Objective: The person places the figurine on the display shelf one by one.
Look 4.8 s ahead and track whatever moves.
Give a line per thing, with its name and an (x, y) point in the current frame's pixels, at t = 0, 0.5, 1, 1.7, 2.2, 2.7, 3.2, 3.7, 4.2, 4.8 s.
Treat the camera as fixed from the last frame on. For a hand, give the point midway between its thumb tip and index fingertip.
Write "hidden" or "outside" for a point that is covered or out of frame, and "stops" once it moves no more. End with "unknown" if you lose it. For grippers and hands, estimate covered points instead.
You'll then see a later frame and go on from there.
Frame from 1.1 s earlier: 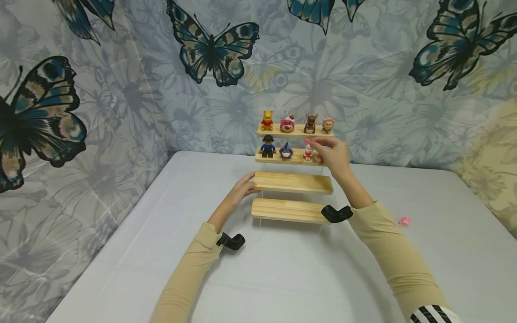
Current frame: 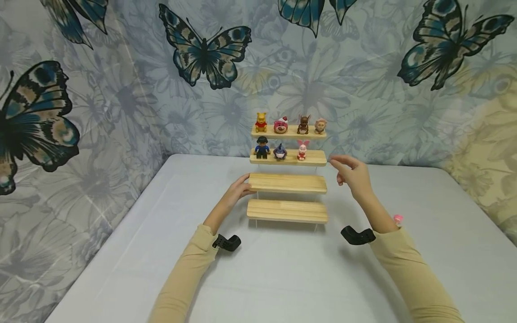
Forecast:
small pink figurine: (398, 220) (398, 220) (398, 220) (397, 218) (394, 216) (382, 201) (372, 170) (338, 152) (319, 154) (317, 153)
right hand: (339, 160) (360, 168) (395, 187) (406, 216) (403, 213) (391, 198) (380, 168) (345, 149) (326, 148) (324, 150)

